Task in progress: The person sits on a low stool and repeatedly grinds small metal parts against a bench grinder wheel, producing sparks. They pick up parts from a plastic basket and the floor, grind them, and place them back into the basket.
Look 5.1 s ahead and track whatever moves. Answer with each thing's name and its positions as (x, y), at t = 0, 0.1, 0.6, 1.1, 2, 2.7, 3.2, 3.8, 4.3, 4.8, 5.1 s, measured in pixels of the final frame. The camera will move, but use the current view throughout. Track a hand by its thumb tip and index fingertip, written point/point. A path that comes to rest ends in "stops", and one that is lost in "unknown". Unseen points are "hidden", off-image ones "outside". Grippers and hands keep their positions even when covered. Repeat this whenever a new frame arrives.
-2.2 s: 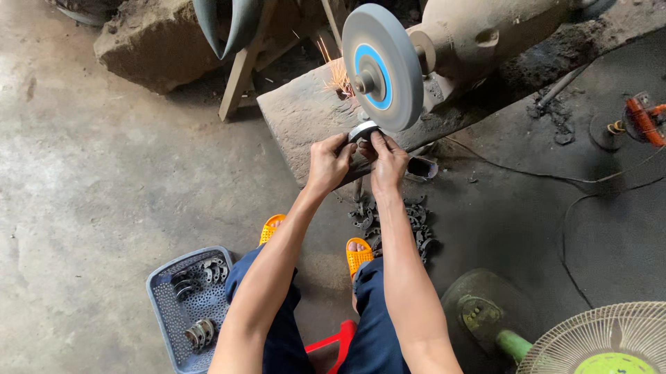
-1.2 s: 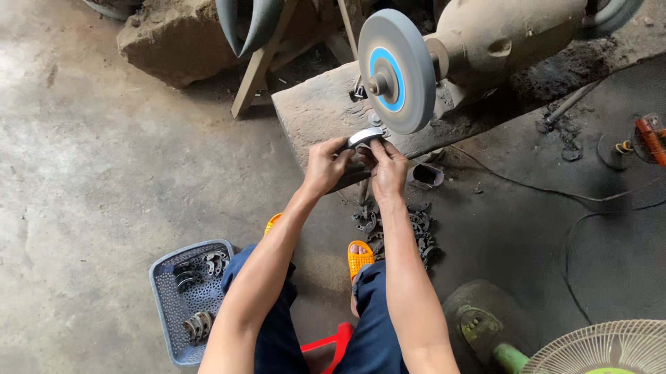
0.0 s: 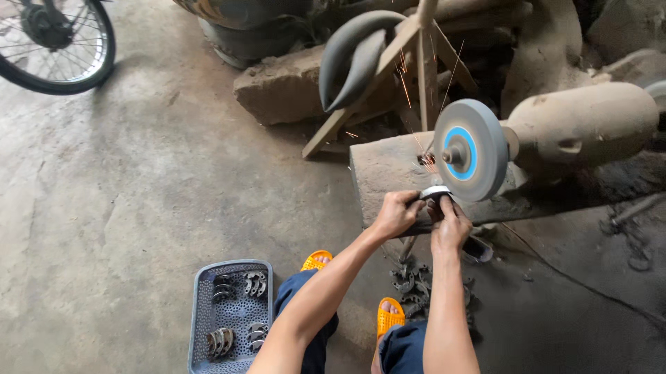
curved metal brake shoe: (434, 192) (435, 193) (426, 193) (448, 200) (438, 193) (467, 204) (445, 198) (444, 201) (451, 198) (446, 199) (442, 204)
left hand: (423, 202)/(420, 207) (424, 202)/(421, 206) (413, 201)/(413, 193) (443, 207)/(443, 208) (429, 205)/(428, 203) (453, 202)/(452, 207) (438, 208)/(437, 214) (432, 209)/(431, 202) (446, 203)/(445, 195) (435, 207)/(433, 199) (425, 213)/(424, 204)
right hand: (442, 197)/(444, 198) (444, 196)/(446, 198) (433, 198)/(433, 196) (464, 200)/(464, 201) (447, 193)/(446, 193) (473, 210)/(470, 212) (459, 198)/(458, 201) (451, 206)/(450, 204) (462, 206)/(463, 204) (453, 205)/(454, 203) (448, 209)/(449, 207)

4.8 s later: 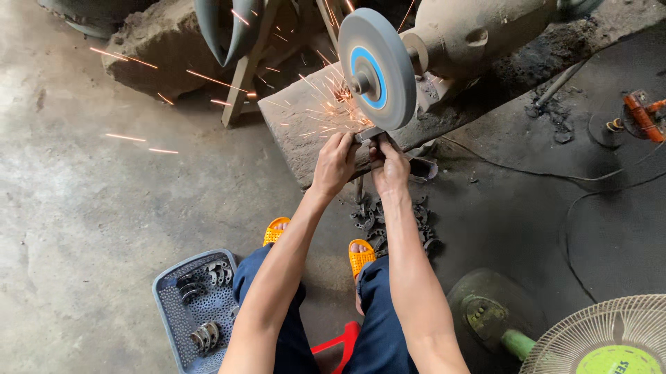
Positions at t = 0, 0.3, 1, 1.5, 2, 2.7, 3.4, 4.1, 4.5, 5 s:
curved metal brake shoe: (369, 133) (364, 140) (324, 299) (280, 328) (145, 341) (209, 277) hidden hidden hidden hidden
left hand: (358, 145)/(354, 137) (350, 155)/(346, 145) (325, 332)/(320, 318) (288, 358)/(282, 350) (163, 350)/(157, 347) (220, 276)/(217, 287) (208, 274)/(201, 275) (356, 257)/(359, 240) (358, 249)/(358, 232) (363, 249)/(361, 234)
right hand: (379, 137)/(380, 134) (373, 143)/(373, 140) (330, 282)/(326, 278) (290, 313)/(285, 311) (343, 240)/(340, 236) (329, 238)/(328, 233) (338, 234)/(340, 228) (430, 284)/(433, 282) (418, 245)/(422, 246) (415, 242)/(420, 248)

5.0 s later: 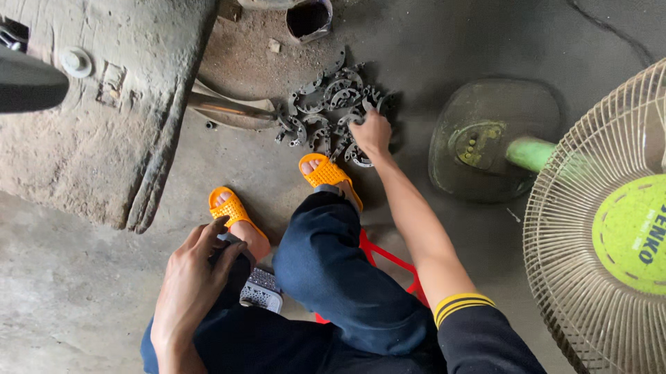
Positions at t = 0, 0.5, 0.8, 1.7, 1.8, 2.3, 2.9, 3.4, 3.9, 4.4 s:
curved metal brake shoe: hidden hidden (357, 112) (126, 170) (102, 137) (45, 111) (51, 112) (60, 114) (50, 121) (59, 115)
left hand: (240, 246)/(232, 220) (243, 247)/(235, 218) (241, 249)/(232, 227) (135, 199)/(132, 196) (100, 175)/(86, 160) (10, 143)/(22, 145) (18, 139)/(26, 146) (30, 139)/(28, 139) (33, 143)/(36, 144) (35, 135)/(32, 133)
right hand: (355, 121)/(365, 122) (342, 132)/(342, 127) (342, 126)/(347, 118) (130, 171)/(131, 155) (115, 128)/(117, 106) (82, 91)/(87, 75) (87, 79)/(95, 64) (93, 81)/(100, 69) (56, 91)/(68, 72) (68, 81)/(82, 58)

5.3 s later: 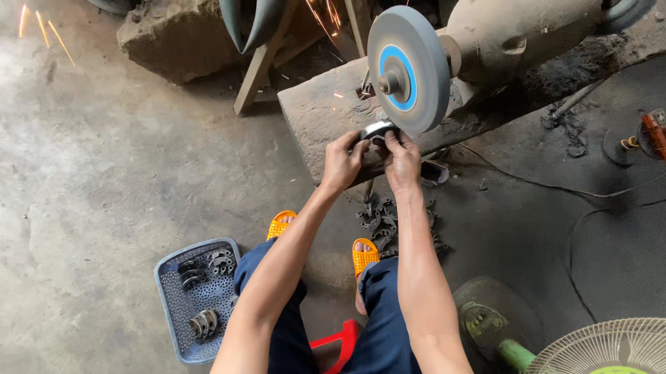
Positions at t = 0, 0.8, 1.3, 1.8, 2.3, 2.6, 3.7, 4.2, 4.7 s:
curved metal brake shoe: (378, 129) (391, 131) (394, 133) (378, 133) (387, 132) (393, 134) (374, 135) (382, 130) (386, 130)
left hand: (367, 139)/(366, 135) (387, 141)/(386, 132) (390, 139)/(389, 132) (366, 146)/(363, 138) (381, 148)/(381, 144) (386, 144)/(386, 138) (359, 151)/(360, 140) (369, 150)/(370, 151) (374, 145)/(375, 142)
right hand: (386, 129)/(386, 127) (406, 130)/(406, 129) (409, 133)/(410, 130) (387, 136)/(387, 133) (398, 130)/(397, 135) (406, 129)/(406, 130) (381, 136)/(383, 135) (392, 131)/(390, 134) (397, 132)/(394, 135)

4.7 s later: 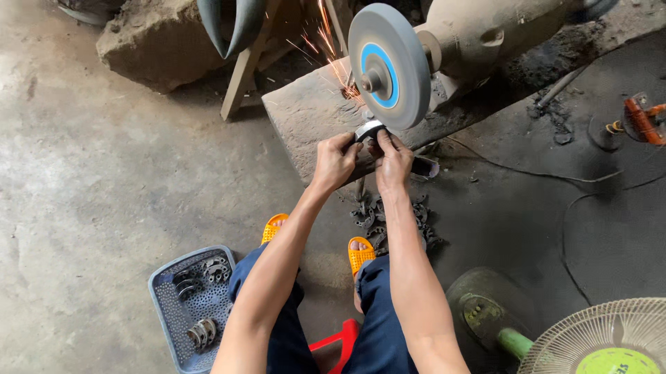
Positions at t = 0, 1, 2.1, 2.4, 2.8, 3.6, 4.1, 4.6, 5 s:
curved metal brake shoe: (369, 129) (356, 133) (366, 128) (356, 125) (367, 129) (363, 125) (365, 127) (367, 129) (354, 132)
left hand: (358, 144)/(359, 142) (342, 150)/(341, 140) (358, 142)/(357, 140) (344, 142)/(344, 137) (356, 145)/(354, 135) (351, 142)/(352, 140) (356, 141)/(355, 136) (361, 142)/(360, 134) (341, 146)/(338, 136)
right hand: (380, 130)/(378, 133) (364, 134)/(363, 134) (380, 129)/(378, 131) (366, 128)/(365, 129) (378, 134)/(376, 133) (374, 128)/(372, 130) (376, 130)/(374, 131) (382, 132)/(380, 133) (363, 136)/(362, 134)

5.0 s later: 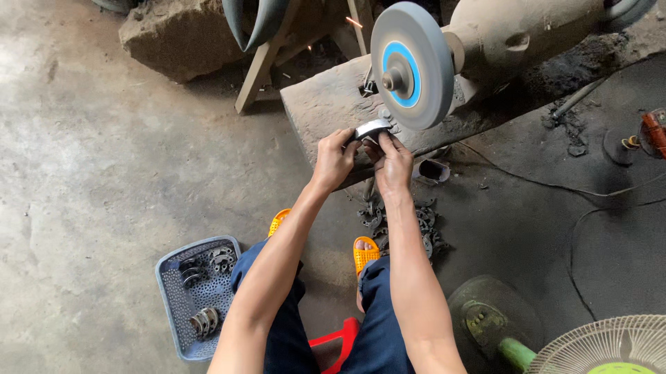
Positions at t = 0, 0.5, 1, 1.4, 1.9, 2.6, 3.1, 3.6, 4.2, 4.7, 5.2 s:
curved metal brake shoe: (373, 129) (404, 132) (399, 130) (386, 128) (398, 132) (405, 131) (392, 129) (402, 128) stops
left hand: (359, 142)/(357, 132) (398, 138)/(396, 135) (396, 137)/(394, 130) (377, 139)/(376, 132) (389, 141)/(386, 138) (405, 129)/(403, 131) (381, 138)/(380, 137) (400, 132)/(399, 134) (388, 135)/(385, 134) (393, 135)/(394, 130) (393, 133)/(392, 131)
right hand: (382, 134)/(381, 131) (420, 130)/(420, 131) (417, 126)/(415, 126) (401, 124)/(399, 124) (411, 135)/(411, 134) (424, 131)/(423, 132) (402, 131)/(403, 132) (421, 126)/(419, 127) (408, 128)/(407, 126) (417, 129)/(417, 130) (413, 125)/(413, 125)

